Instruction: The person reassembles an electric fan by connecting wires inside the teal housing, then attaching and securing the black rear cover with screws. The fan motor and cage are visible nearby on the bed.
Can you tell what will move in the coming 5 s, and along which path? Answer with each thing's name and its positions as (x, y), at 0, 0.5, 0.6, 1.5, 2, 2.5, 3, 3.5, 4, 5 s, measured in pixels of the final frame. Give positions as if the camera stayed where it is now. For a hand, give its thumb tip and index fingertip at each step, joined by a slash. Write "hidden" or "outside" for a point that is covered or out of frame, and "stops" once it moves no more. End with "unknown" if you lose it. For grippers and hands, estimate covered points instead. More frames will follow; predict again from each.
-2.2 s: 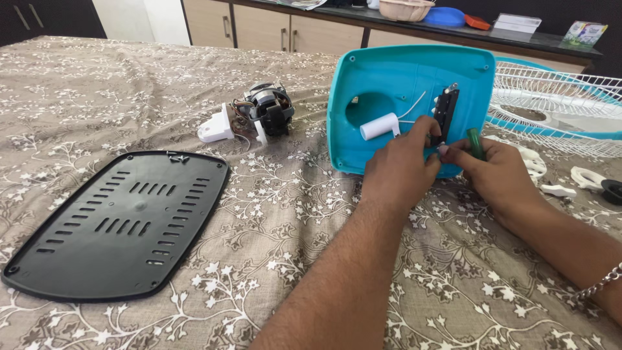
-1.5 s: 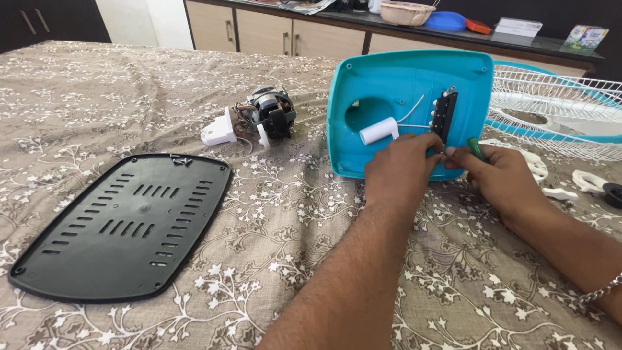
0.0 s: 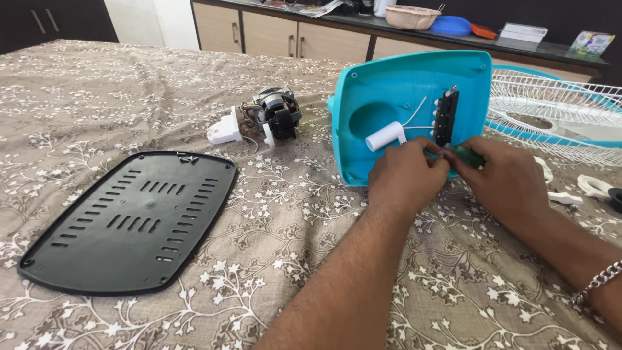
right hand: (449, 157)/(465, 153) (450, 165)/(453, 149) (450, 165)/(452, 147) (450, 162)/(455, 151) (450, 162)/(451, 147) (449, 167)/(454, 149) stops

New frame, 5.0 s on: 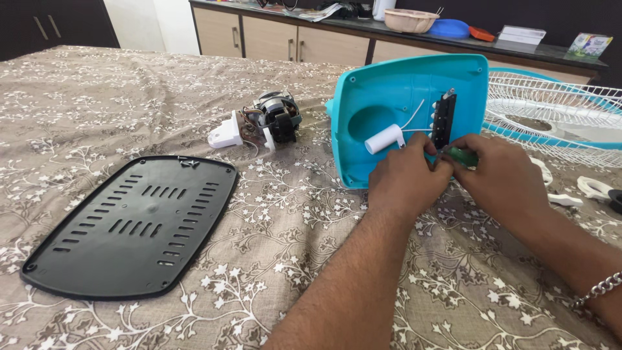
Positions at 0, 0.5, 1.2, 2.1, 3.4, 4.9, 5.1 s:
green-handled screwdriver: (462, 157) (455, 154) (505, 142) (477, 164) stops
left hand: (447, 167)/(429, 156) (447, 167)/(429, 154) (443, 165)/(434, 153) (442, 162)/(425, 147) (442, 156)/(441, 149) (436, 183)/(431, 178) (438, 182)/(430, 177)
right hand: (447, 164)/(454, 152) (450, 166)/(456, 150) (493, 144)/(504, 141) (468, 173)/(477, 158) (466, 173)/(479, 157) (474, 169)/(469, 145) (469, 171)/(475, 152)

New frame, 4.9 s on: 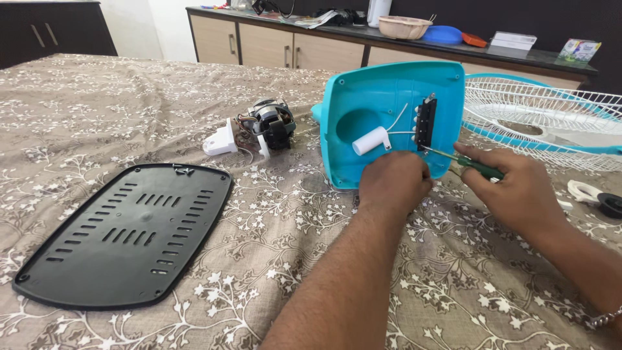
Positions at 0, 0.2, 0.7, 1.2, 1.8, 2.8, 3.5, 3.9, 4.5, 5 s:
green-handled screwdriver: (466, 162) (466, 164) (464, 169) (465, 169) (461, 169) (470, 166) (459, 167) (453, 164) (460, 167) (446, 161)
right hand: (465, 172)/(460, 148) (461, 174)/(466, 155) (459, 175)/(462, 163) (458, 176)/(466, 161) (458, 179)/(477, 165) (463, 168)/(479, 171) (459, 181)/(485, 174) (461, 173)/(476, 174) (454, 174)/(473, 165) (451, 163)/(466, 161)

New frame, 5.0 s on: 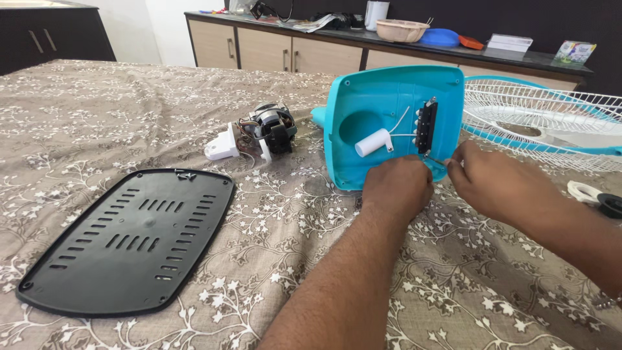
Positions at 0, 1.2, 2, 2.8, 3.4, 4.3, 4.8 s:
green-handled screwdriver: (445, 163) (453, 165) (444, 159) (443, 159) (442, 162) (470, 185) (480, 193)
left hand: (426, 179)/(415, 180) (342, 93)/(307, 103) (357, 110)/(339, 114) (359, 110)/(336, 112) (354, 110)/(339, 115) (322, 96)/(310, 105) (322, 92)/(284, 108)
right hand: (450, 166)/(465, 164) (447, 170)/(455, 164) (451, 164)/(460, 168) (444, 165)/(447, 162) (440, 160)/(433, 164) (476, 194)/(467, 180) (468, 198)/(467, 189)

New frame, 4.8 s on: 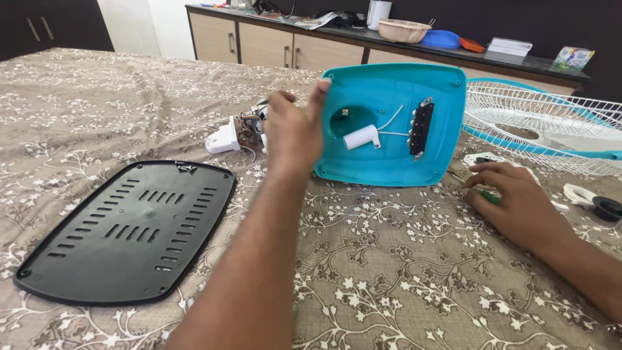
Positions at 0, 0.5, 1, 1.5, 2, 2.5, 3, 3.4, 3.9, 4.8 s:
bunch of small screws: (185, 168) (185, 168) hidden hidden hidden hidden (208, 183) (310, 184) (462, 185) (467, 190)
left hand: (326, 86)/(287, 102) (211, 180)/(182, 157) (202, 174)/(197, 162) (203, 176)/(199, 167) (212, 175)/(203, 171) (217, 180)/(203, 175) (220, 177)/(198, 178) (317, 136)/(303, 141) (463, 177)/(462, 164) (217, 184)/(203, 180)
right hand: (469, 196)/(468, 188) (467, 196)/(470, 190) (466, 197)/(468, 189) (462, 205)/(460, 195) (459, 206)/(461, 199) (456, 208)/(458, 202) (459, 198)/(460, 190) (478, 162)/(447, 173) (465, 175)/(443, 170) (477, 168)/(453, 172)

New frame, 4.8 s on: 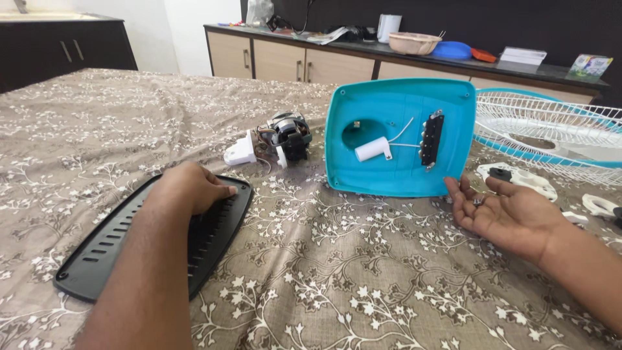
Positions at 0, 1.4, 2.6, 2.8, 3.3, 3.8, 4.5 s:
black vented cover: (192, 233) (192, 233) (205, 203) (195, 130) (286, 141) (387, 143) (408, 138)
bunch of small screws: (478, 201) hidden hidden hidden hidden hidden (486, 217)
left hand: (234, 195)/(221, 190) (234, 147)/(217, 155) (184, 101)/(155, 134) (153, 22)/(179, 48) (209, 17)/(236, 31) (320, 38)/(354, 53) (338, 140)/(325, 128)
right hand: (490, 179)/(465, 183) (464, 202)/(471, 202) (464, 194)/(479, 194) (461, 196)/(471, 201) (445, 178)/(415, 179) (466, 165)/(455, 146) (482, 146)/(482, 127)

